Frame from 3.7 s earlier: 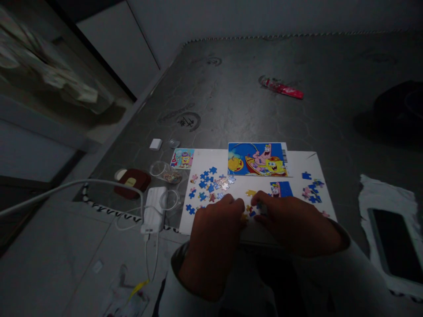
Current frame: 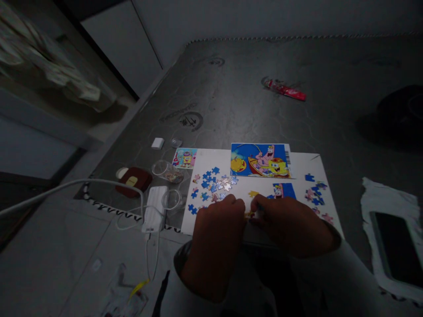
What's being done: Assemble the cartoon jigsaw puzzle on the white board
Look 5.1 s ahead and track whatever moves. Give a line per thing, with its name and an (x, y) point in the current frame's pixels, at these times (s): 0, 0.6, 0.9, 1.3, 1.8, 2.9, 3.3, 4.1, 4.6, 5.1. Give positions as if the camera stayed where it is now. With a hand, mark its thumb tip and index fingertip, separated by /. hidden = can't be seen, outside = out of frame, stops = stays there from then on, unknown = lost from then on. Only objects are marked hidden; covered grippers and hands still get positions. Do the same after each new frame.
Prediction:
left hand: (236, 214)/(237, 217) (235, 214)/(236, 217) (236, 215)/(236, 218) (237, 216)/(236, 218) (239, 217)/(237, 214) (241, 217)/(238, 214) (238, 215)/(240, 216) (241, 214)/(243, 214) (235, 222)/(240, 226) (233, 222)/(239, 225)

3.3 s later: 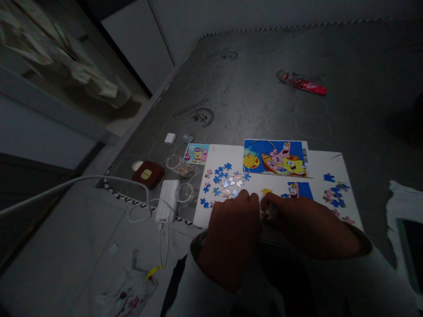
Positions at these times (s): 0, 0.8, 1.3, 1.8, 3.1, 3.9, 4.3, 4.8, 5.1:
left hand: (251, 212)/(252, 212) (254, 211)/(255, 211) (248, 218)/(252, 223) (246, 218)/(251, 222) (252, 218)/(251, 212) (246, 214)/(248, 212) (244, 212)/(248, 216) (245, 214)/(247, 222) (246, 212)/(247, 220)
right hand: (272, 214)/(264, 207) (270, 215)/(262, 203) (274, 217)/(270, 216) (272, 216)/(273, 215) (274, 210)/(268, 207) (273, 210)/(269, 208) stops

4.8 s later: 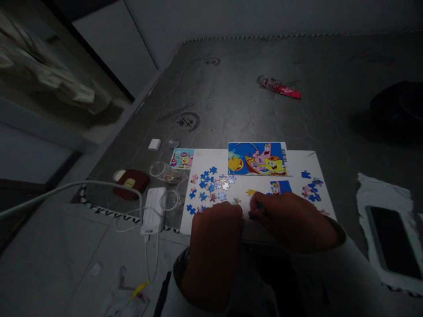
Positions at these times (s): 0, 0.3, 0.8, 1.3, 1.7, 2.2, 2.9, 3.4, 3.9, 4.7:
left hand: (231, 217)/(234, 225) (233, 215)/(234, 222) (235, 219)/(236, 220) (238, 218)/(236, 219) (237, 219)/(238, 217) (238, 220)/(238, 216) (236, 211)/(239, 217) (237, 212)/(242, 214) (243, 214)/(239, 217) (236, 212)/(244, 214)

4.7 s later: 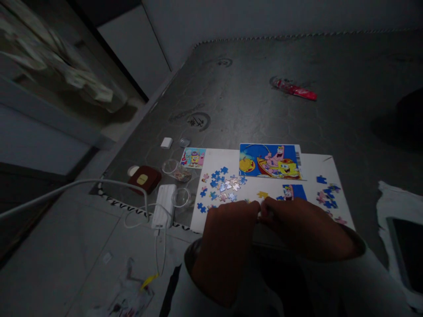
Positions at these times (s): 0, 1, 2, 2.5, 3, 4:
blue puzzle piece: (270, 212) (276, 213) (271, 209) (265, 216) (272, 226) (282, 250)
left hand: (246, 213)/(254, 215) (254, 215)/(256, 214) (210, 193)/(207, 193) (212, 209)/(203, 212) (216, 209)/(210, 206) (223, 209)/(225, 201)
right hand: (265, 215)/(267, 217) (272, 217)/(272, 223) (261, 215)/(268, 218) (255, 221)/(259, 223) (262, 231)/(264, 226) (275, 258)/(270, 254)

